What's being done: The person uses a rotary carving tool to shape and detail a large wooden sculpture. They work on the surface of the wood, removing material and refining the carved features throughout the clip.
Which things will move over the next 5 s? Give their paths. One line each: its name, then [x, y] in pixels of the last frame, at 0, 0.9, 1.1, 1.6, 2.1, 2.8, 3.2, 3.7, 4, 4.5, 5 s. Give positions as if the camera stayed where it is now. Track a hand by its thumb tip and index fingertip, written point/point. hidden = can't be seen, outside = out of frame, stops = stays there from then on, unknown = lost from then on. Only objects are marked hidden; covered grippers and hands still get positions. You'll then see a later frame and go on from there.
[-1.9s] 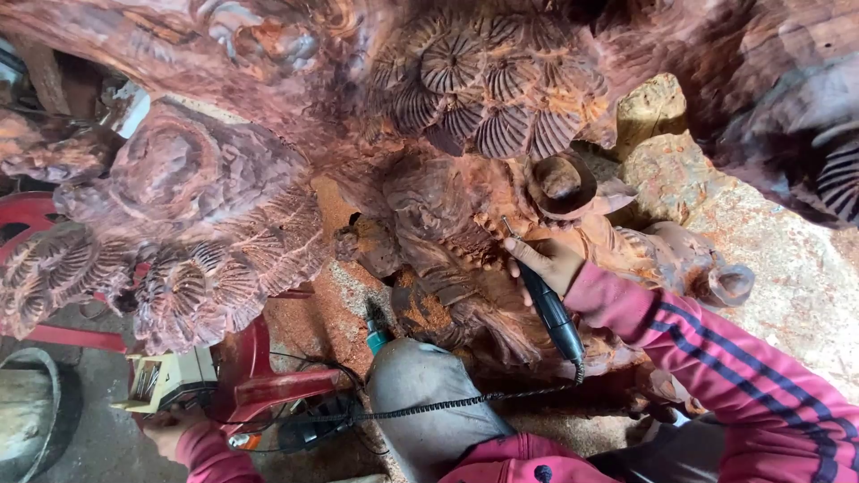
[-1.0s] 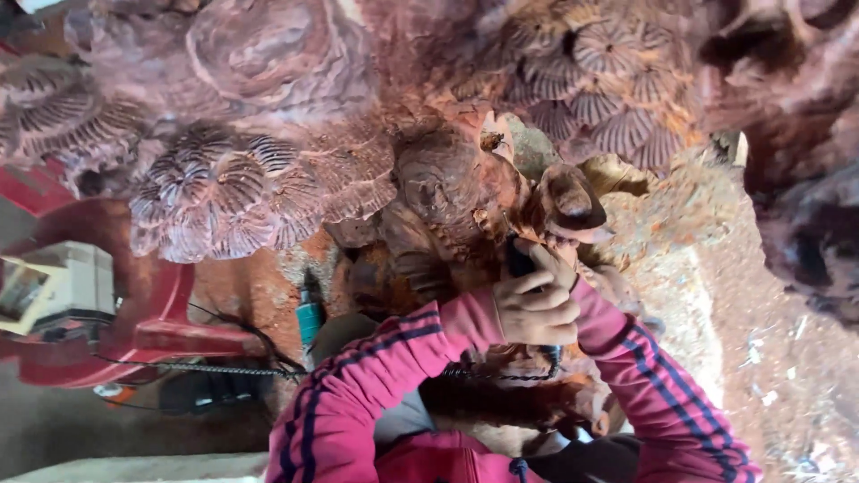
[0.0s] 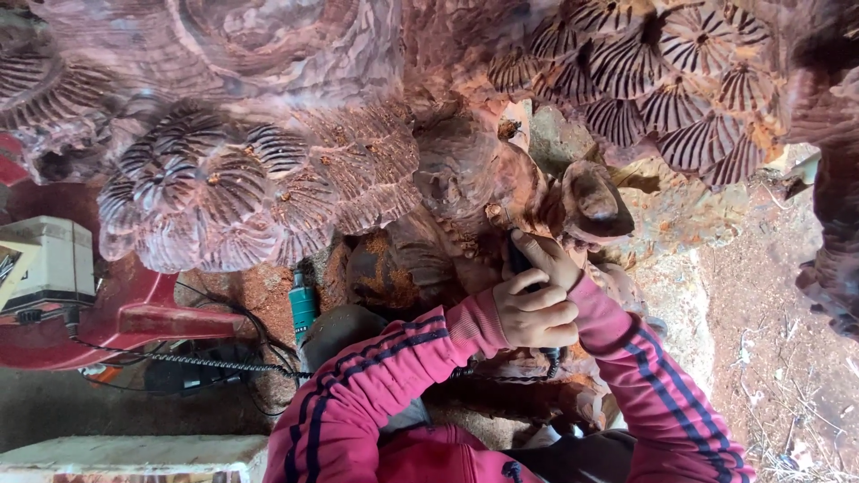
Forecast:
left hand: [577, 319]/[564, 327] [575, 312]/[562, 330] [576, 312]/[562, 330] [588, 311]/[573, 328] [592, 319]/[575, 334] [598, 325]/[577, 341] [599, 327]/[579, 342] [594, 324]/[575, 337] [587, 319]/[570, 334] stops
right hand: [511, 229]/[512, 259] [499, 235]/[506, 269] [499, 236]/[509, 269] [514, 234]/[524, 263] [525, 239]/[527, 269] [513, 246]/[517, 276] [520, 246]/[528, 278] [504, 242]/[512, 273] [502, 239]/[509, 273] stops

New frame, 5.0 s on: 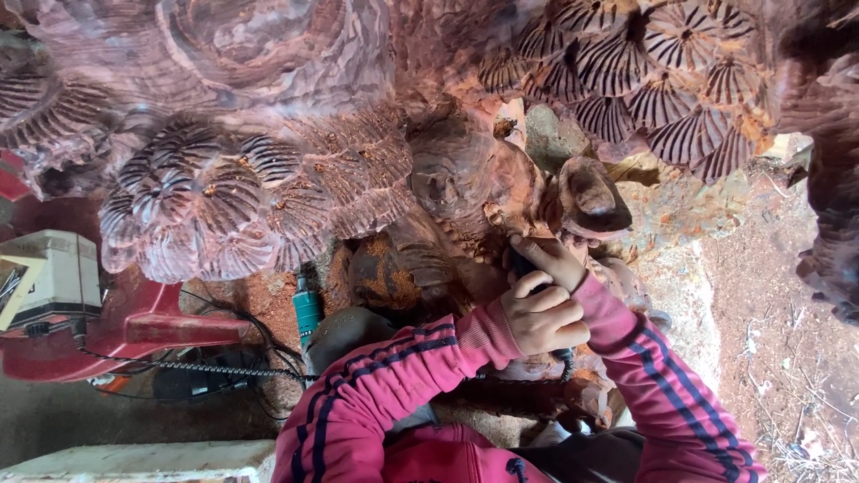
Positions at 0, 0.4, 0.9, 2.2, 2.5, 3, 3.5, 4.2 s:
left hand: [583, 313]/[566, 329] [587, 321]/[568, 334] [583, 316]/[565, 329] [583, 333]/[568, 331] [583, 327]/[565, 331] stops
right hand: [497, 235]/[507, 269] [509, 231]/[517, 266] [515, 227]/[520, 256] [520, 229]/[532, 261] [515, 229]/[526, 257] [513, 226]/[525, 254] [512, 227]/[526, 255] [512, 232]/[528, 260]

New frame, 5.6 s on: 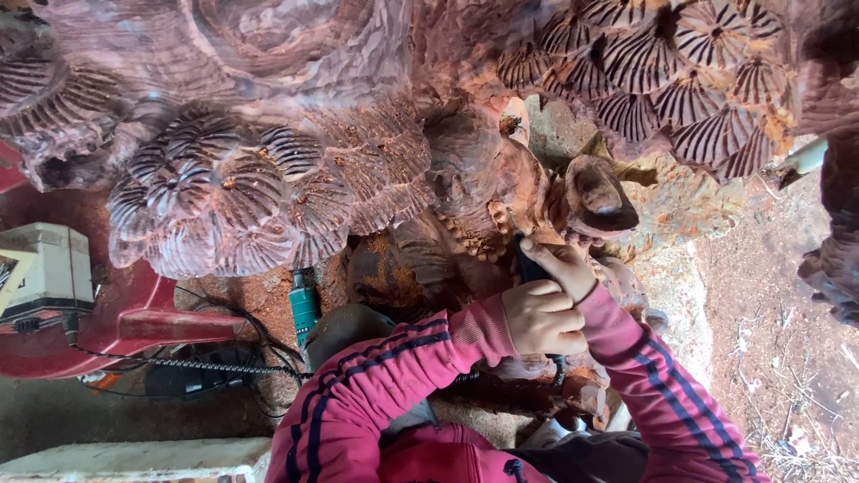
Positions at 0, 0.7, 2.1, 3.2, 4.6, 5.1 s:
black rotary carving handpiece: [534, 276] [530, 273] [533, 273] [532, 282] [541, 301] [538, 307]
left hand: [585, 321]/[565, 331] [580, 319]/[560, 326] [578, 330]/[554, 330] [580, 327]/[560, 338] [609, 345]/[586, 355] [610, 351]/[588, 362]
right hand: [519, 230]/[531, 258] [524, 236]/[537, 266] [525, 233]/[534, 261] [516, 242]/[531, 268] [514, 268]/[528, 299] [508, 278]/[515, 307]

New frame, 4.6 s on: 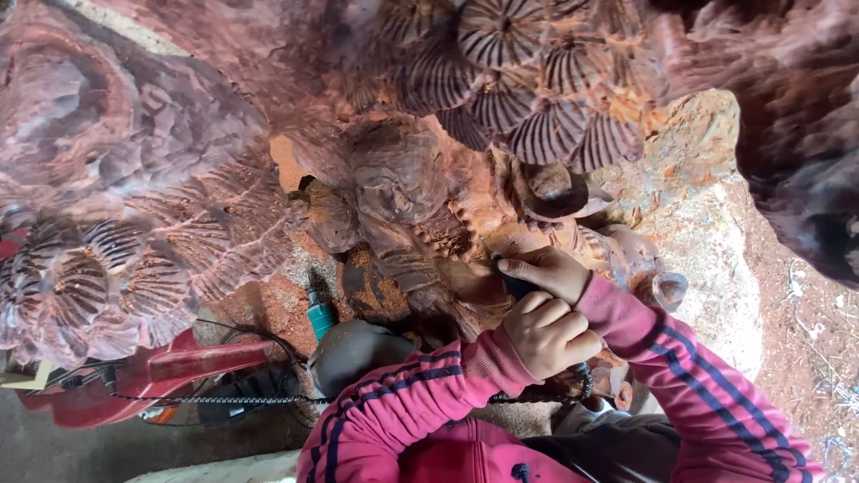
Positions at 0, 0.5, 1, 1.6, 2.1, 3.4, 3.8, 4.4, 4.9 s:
black rotary carving handpiece: [528, 293] [524, 299] [523, 294] [527, 282] [519, 273] [521, 277] [529, 273] stops
left hand: [597, 333]/[577, 344] [596, 340]/[578, 353] [601, 335]/[580, 342] [598, 322]/[578, 330] [585, 306]/[570, 318] [583, 317]/[567, 330] stops
right hand: [499, 261]/[519, 290] [494, 271]/[507, 300] [490, 263]/[501, 289] [493, 244]/[509, 270] [477, 230]/[499, 255] [495, 238]/[515, 264] [512, 233]/[524, 256] [493, 238]/[512, 267] [510, 236]/[526, 262]

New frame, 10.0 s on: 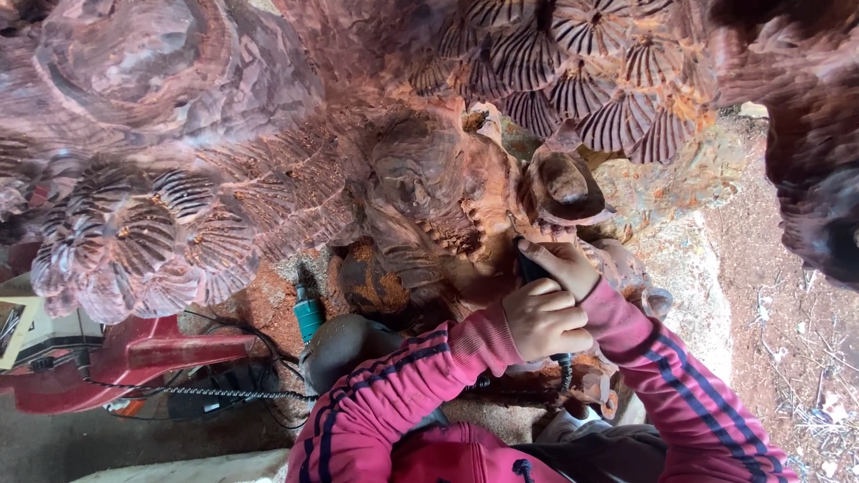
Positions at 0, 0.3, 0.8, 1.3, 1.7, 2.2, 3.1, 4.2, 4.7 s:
black rotary carving handpiece: [536, 278] [534, 280] [528, 273] [489, 289] [477, 277] [475, 281] [477, 282] [479, 280] [482, 275]
left hand: [591, 323]/[570, 337] [590, 326]/[569, 338] [582, 318]/[560, 327] [514, 311]/[521, 302] [488, 287]/[497, 293] [497, 293]/[500, 302] [502, 296]/[505, 308] stops
right hand: [509, 240]/[522, 270] [510, 238]/[524, 266] [506, 224]/[518, 251] [486, 232]/[494, 258] [481, 224]/[478, 252] [478, 228]/[484, 261] [469, 235]/[477, 266] [475, 235]/[480, 261] [478, 229]/[479, 257]

